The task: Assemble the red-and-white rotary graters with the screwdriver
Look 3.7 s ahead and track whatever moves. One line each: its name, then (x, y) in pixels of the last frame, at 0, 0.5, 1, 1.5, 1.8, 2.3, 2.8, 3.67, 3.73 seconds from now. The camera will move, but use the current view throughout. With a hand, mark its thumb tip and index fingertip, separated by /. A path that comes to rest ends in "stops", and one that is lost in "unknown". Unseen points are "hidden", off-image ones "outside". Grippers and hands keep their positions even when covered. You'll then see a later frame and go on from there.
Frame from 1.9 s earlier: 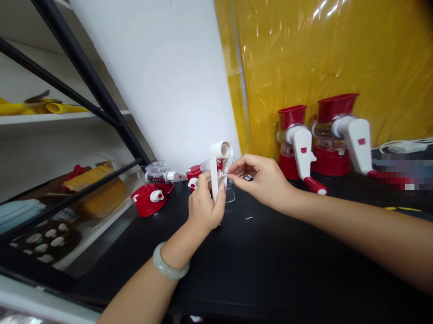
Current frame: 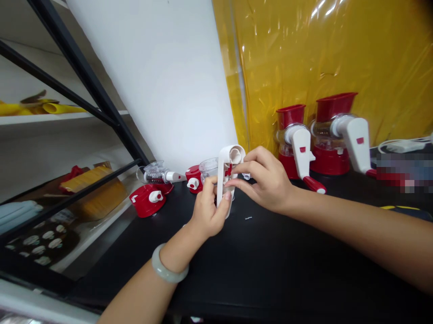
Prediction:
white crank arm housing: (225, 176) (230, 182) (231, 183) (230, 184) (231, 183) (231, 185) (209, 179) (184, 182) (182, 184)
left hand: (228, 194)/(226, 182) (229, 194)/(229, 186) (229, 193)/(228, 186) (229, 193)/(228, 186) (230, 193)/(229, 186) (235, 192)/(234, 183) (212, 179)/(213, 179) (195, 189)/(189, 177) (182, 194)/(188, 177)
right hand: (230, 182)/(233, 174) (233, 174)/(235, 137) (234, 177)/(227, 148) (235, 177)/(226, 151) (235, 177)/(229, 146) (233, 179)/(226, 149) (234, 170)/(232, 161) (220, 202)/(214, 196) (224, 192)/(218, 185)

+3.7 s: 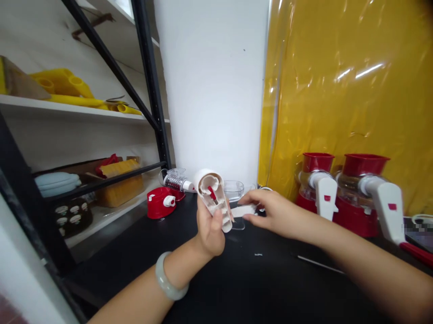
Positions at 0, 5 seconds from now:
white crank arm housing: (216, 199) (242, 227)
white crank cover plate: (242, 212) (257, 229)
left hand: (217, 209)/(220, 194) (264, 243)/(249, 215)
right hand: (246, 217)/(241, 208) (260, 229)/(250, 218)

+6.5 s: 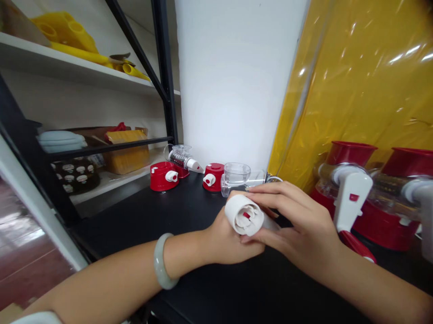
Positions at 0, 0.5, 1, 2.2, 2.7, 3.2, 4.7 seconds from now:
white crank arm housing: (245, 216) (252, 212) (252, 205) (236, 192) (242, 186) (245, 187) (233, 178)
white crank cover plate: (265, 222) (269, 226) (264, 222) (246, 191) (253, 194) (253, 196) (244, 188)
left hand: (264, 237)/(263, 223) (268, 243)/(276, 230) (267, 220)/(261, 191) (246, 187)/(245, 183) (248, 186)/(251, 182) (254, 195)/(254, 179) (241, 177)/(238, 171)
right hand: (246, 226)/(248, 200) (250, 220)/(250, 195) (263, 198)/(261, 175) (266, 208)/(256, 199) (260, 207)/(259, 183) (259, 208)/(252, 183) (255, 205)/(254, 182)

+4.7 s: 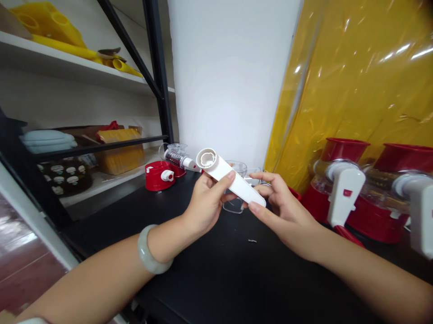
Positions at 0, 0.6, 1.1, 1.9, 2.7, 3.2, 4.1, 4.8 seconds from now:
white crank arm housing: (229, 176) (229, 178) (230, 179) (221, 174) (220, 174) (221, 175) (219, 173) (222, 176)
white crank cover plate: (239, 186) (238, 186) (238, 189) (231, 183) (230, 183) (230, 183) (228, 181) (230, 185)
left hand: (236, 175)/(233, 169) (249, 189)/(248, 180) (251, 193)/(249, 185) (244, 183)/(246, 177) (243, 181)/(244, 177) (245, 183)/(243, 179) (240, 177)/(233, 176) (241, 180)/(239, 179)
right hand: (250, 203)/(249, 180) (253, 203)/(262, 190) (247, 201)/(262, 190) (269, 183)/(274, 169) (270, 180)/(276, 161) (266, 182)/(273, 162) (270, 181)/(275, 166) (263, 184)/(264, 175)

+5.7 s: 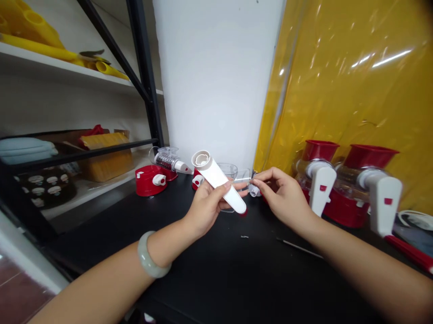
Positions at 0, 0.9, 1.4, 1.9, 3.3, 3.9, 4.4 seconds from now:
white crank arm housing: (218, 180) (233, 197) (237, 204) (236, 204) (234, 197) stops
white crank cover plate: (225, 189) (230, 210) (234, 215) (234, 215) (232, 207) stops
black and yellow screwdriver: (317, 255) (317, 255) (317, 255) (317, 255) (317, 255) (387, 280) (381, 280)
small metal screw: (246, 237) (259, 226) (267, 220) (256, 228) (254, 219) (255, 214) (255, 213)
left hand: (233, 183)/(231, 181) (255, 221)/(242, 205) (264, 227)/(247, 215) (261, 225)/(250, 210) (256, 217)/(246, 210) (255, 213)/(243, 202) (256, 214)/(244, 202)
right hand: (255, 178)/(257, 182) (245, 229)/(245, 231) (272, 226)/(270, 223) (260, 236)/(265, 232) (400, 300)/(391, 282) outside outside

